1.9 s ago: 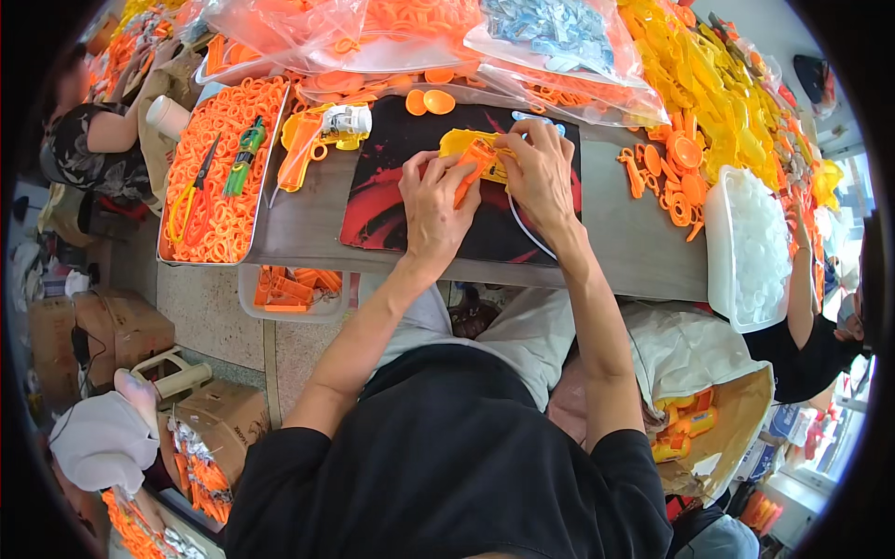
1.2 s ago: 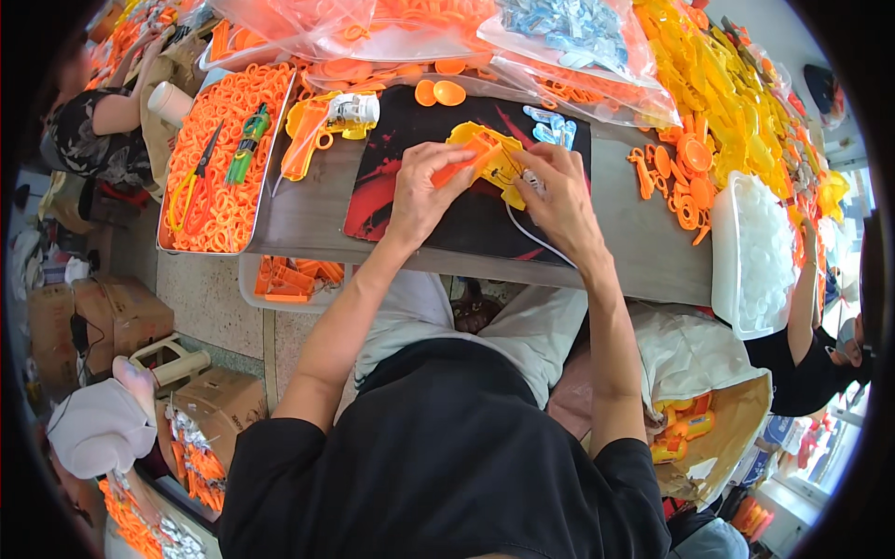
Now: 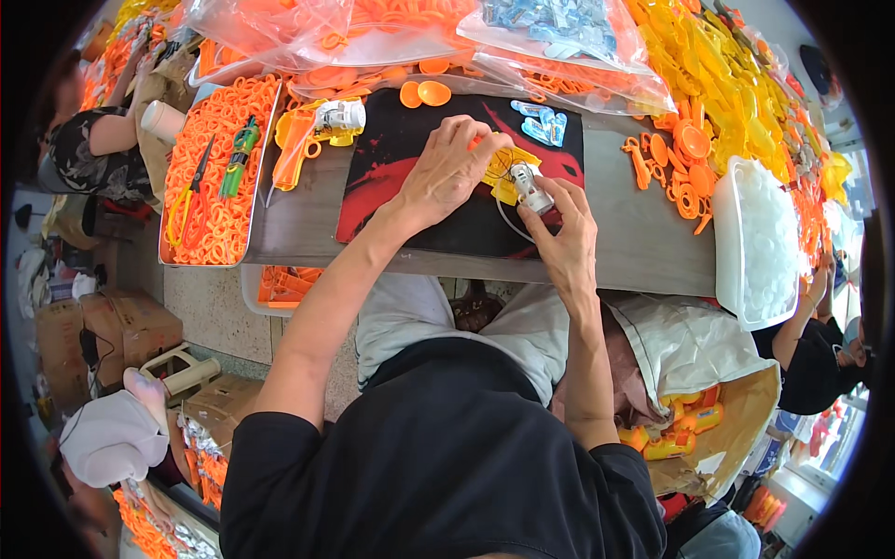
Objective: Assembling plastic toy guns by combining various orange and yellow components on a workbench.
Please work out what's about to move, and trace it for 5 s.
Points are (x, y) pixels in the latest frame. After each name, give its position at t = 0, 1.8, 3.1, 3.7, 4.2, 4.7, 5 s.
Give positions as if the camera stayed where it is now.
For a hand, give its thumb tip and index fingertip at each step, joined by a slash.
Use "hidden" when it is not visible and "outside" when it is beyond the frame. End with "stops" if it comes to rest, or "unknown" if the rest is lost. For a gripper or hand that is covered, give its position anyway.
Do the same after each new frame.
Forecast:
yellow toy gun shell: (506, 168) (487, 161) (479, 166) (510, 165) (507, 169) (506, 171) (506, 181)
orange battery holder: (478, 144) (451, 176) hidden (443, 195) (447, 195) (447, 203) (442, 208)
white motor unit with tube: (531, 189) (527, 154) (505, 155) (496, 134) (504, 139) (493, 136) (513, 149)
left hand: (484, 163)/(505, 147) (457, 115)/(463, 84) (489, 163)/(502, 130) (488, 154)/(497, 115) (494, 154)/(508, 121) (492, 161)/(497, 131) (499, 166)/(512, 131)
right hand: (524, 210)/(539, 182) (525, 183)/(534, 156) (491, 187)/(495, 175) (504, 195)/(540, 130) (514, 189)/(534, 144) (499, 196)/(511, 158) (504, 208)/(513, 170)

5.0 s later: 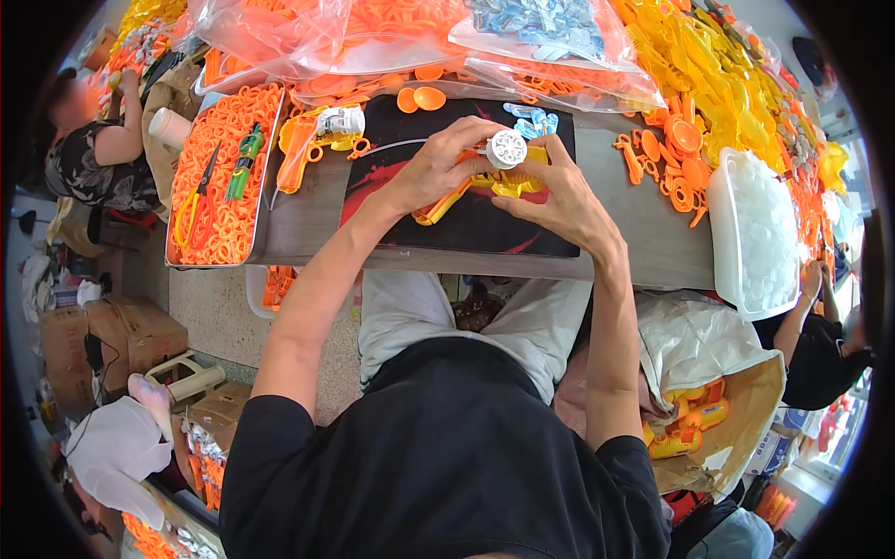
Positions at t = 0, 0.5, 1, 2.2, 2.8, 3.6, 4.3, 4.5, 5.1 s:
yellow toy gun shell: (501, 179) (497, 176) (494, 172) (499, 184) (480, 179) (502, 179) (502, 179) (502, 179) (479, 168)
orange battery holder: (439, 207) (434, 203) (426, 210) hidden (445, 207) (452, 203) (458, 200) (458, 200) (466, 198)
white motor unit with tube: (506, 148) (508, 154) (514, 149) (512, 171) (503, 170) (517, 167) (517, 167) (517, 167) (513, 161)
orange ring trigger: (622, 143) (622, 143) (622, 143) (622, 143) (622, 143) (622, 143) (561, 182) (538, 198) (485, 194)
left hand: (493, 165)/(505, 131) (490, 167)/(511, 139) (489, 167)/(508, 132) (482, 199)/(498, 177) (470, 191)/(484, 157) (488, 207)/(491, 151) (470, 165)/(477, 143) stops
right hand: (498, 205)/(507, 169) (490, 197)/(531, 155) (477, 189)/(529, 131) (503, 195)/(512, 172) (504, 198)/(513, 173) (619, 138)/(623, 134) (608, 131)/(619, 131) (545, 192)/(553, 192) (489, 209)/(491, 190)

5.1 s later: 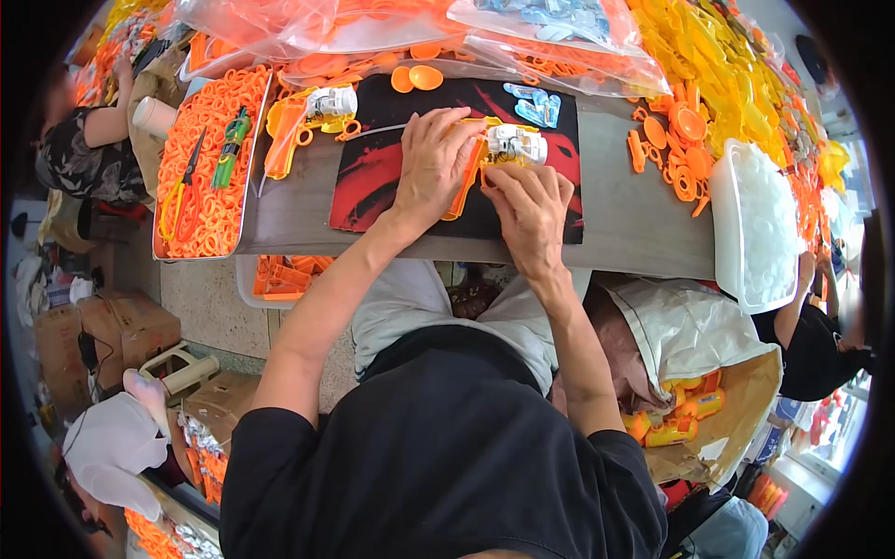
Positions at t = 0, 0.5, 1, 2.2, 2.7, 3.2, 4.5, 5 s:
yellow toy gun shell: (482, 151) (479, 145) (474, 143) (328, 191) (313, 138) (304, 147) stops
orange battery holder: (466, 182) (459, 189) (455, 171) (297, 196) (281, 183) (284, 170) stops
white motor unit with tube: (517, 144) (511, 141) (508, 144) (349, 175) (335, 126) (327, 128) stops
orange ring trigger: (487, 177) (485, 177) (484, 176) hidden hidden (303, 165) stops
orange ring trigger: (350, 130) (350, 130) (350, 130) (356, 129) (588, 153) (628, 149) stops
yellow toy gun shell: hidden hidden hidden hidden outside outside outside (531, 9)
left hand: (471, 141)/(478, 124) (484, 153)/(478, 130) (446, 128)/(451, 112) (347, 213)/(335, 166) (358, 156)/(347, 115) (500, 153)/(510, 135) outside outside
right hand: (489, 193)/(492, 174) (495, 201)/(482, 170) (512, 166)/(523, 130) (372, 141)/(366, 132) (581, 161)/(589, 156) (533, 104)/(530, 85) (529, 105)/(526, 91) (529, 110)/(526, 94)

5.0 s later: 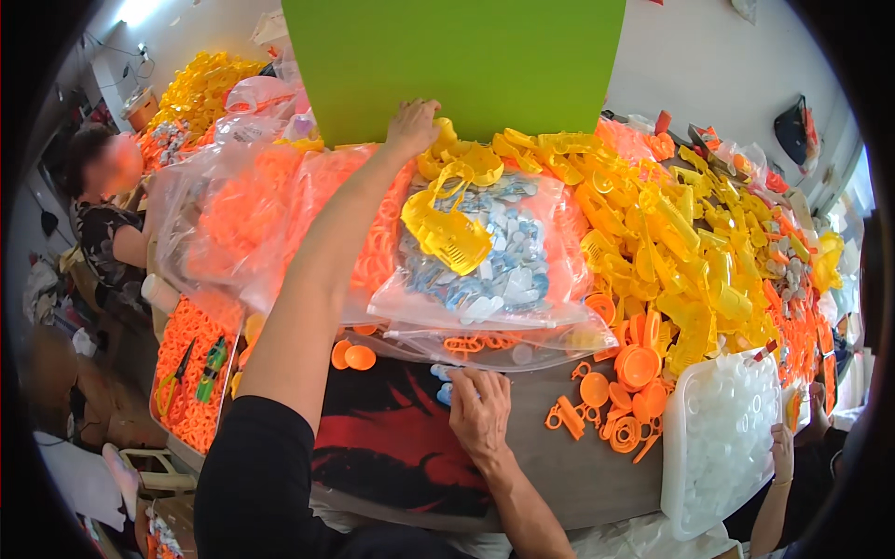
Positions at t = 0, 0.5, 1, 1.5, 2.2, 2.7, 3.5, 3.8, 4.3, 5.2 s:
yellow toy gun shell: (459, 154) (454, 159) (363, 326) (330, 441) (360, 415) (360, 408) (359, 416) (359, 416) (359, 416) (382, 428)
white motor unit with tube: hidden hidden hidden hidden hidden (277, 473) (236, 523) (239, 544) outside (387, 535)
orange battery holder: hidden hidden hidden hidden hidden (258, 471) (273, 537) outside outside (512, 501)
left hand: (430, 126)/(428, 108) (417, 156)/(419, 147) (301, 361)/(293, 364) (331, 475)/(323, 465) (301, 434)/(282, 419) (269, 473)/(253, 451) (258, 513)/(236, 502) (280, 519)/(239, 506) outside/(299, 548) (369, 418)/(357, 394)
right hand: (454, 385)/(448, 374) (454, 388)/(448, 374) (466, 368)/(460, 359) (406, 421)/(398, 402) (402, 440)/(406, 416) (399, 438)/(405, 414) (333, 506)/(314, 496) (297, 529)/(293, 509) outside/(330, 553) (415, 458)/(420, 452)

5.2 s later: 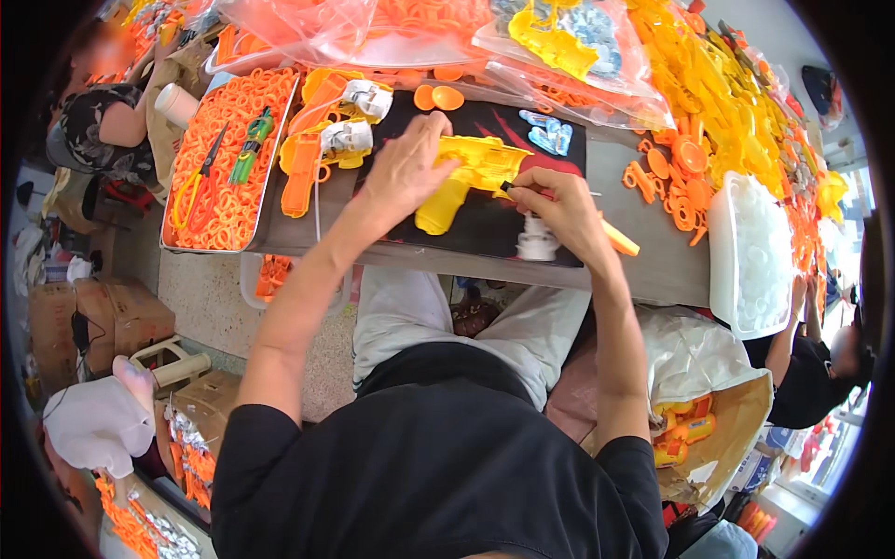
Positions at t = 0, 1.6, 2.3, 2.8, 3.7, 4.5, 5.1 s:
yellow toy gun shell: (473, 168) (500, 169) (459, 165) (471, 147) (470, 148) (465, 147) (458, 147)
white motor unit with tube: (537, 238) (468, 191) stops
orange battery holder: (618, 239) (602, 249) (602, 249) (563, 221) (436, 160) (437, 166) (446, 166)
left hand: (453, 165)/(443, 136) (472, 187)/(488, 160) (447, 162)/(456, 141) (468, 162)/(457, 160) (447, 180)/(438, 135) (443, 188)/(431, 150) (450, 186)/(440, 151)
right hand: (517, 191)/(518, 190) (503, 203)/(508, 200) (484, 176)/(496, 179) (578, 239)/(598, 214) (494, 199)/(515, 179) (501, 160)/(529, 157) (481, 160)/(483, 151)

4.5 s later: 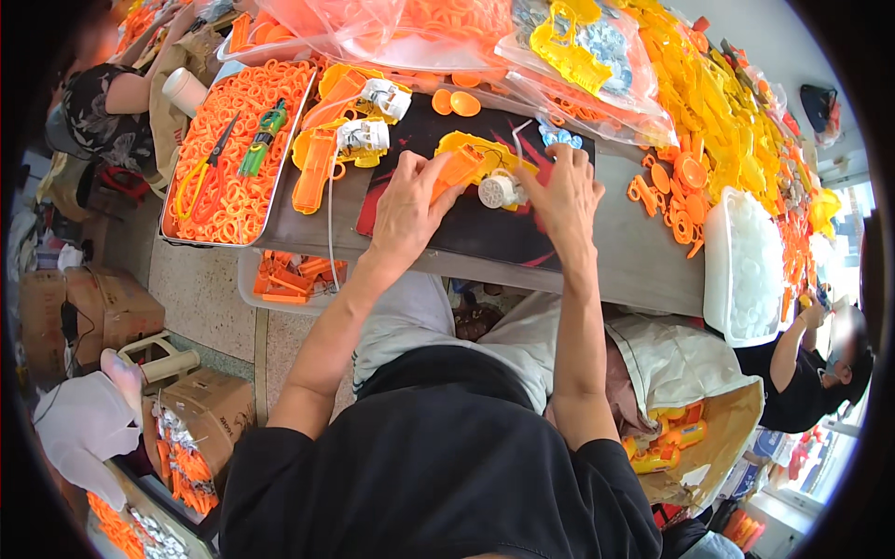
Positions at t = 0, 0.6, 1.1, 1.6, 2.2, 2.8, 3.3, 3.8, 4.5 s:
yellow toy gun shell: (482, 154) (476, 153) (476, 156) (478, 158) (503, 170) (510, 185) (505, 191) (504, 194) (511, 176)
white motor unit with tube: (501, 190) (501, 190) (501, 190) (501, 190) (519, 178) (532, 170) (520, 155) (519, 167) (516, 158)
orange battery holder: (456, 170) (464, 171) (462, 172) (462, 169) (483, 166) (489, 161) (480, 161) (481, 165) (447, 201)
left hand: (458, 193)/(449, 154) (464, 191)/(457, 156) (465, 193)/(457, 159) (465, 188)/(454, 156) (489, 168)/(492, 153) (507, 183)/(519, 141) (499, 175)/(506, 138) (493, 176)/(507, 142) (489, 160)/(507, 130)
right hand: (516, 169)/(542, 168) (497, 167)/(498, 159) (509, 157)/(500, 154) (508, 173)/(501, 175) (503, 225)/(492, 191) (543, 151)/(540, 168) (533, 209)/(539, 184) (475, 268)/(481, 263) (504, 200)/(545, 131)

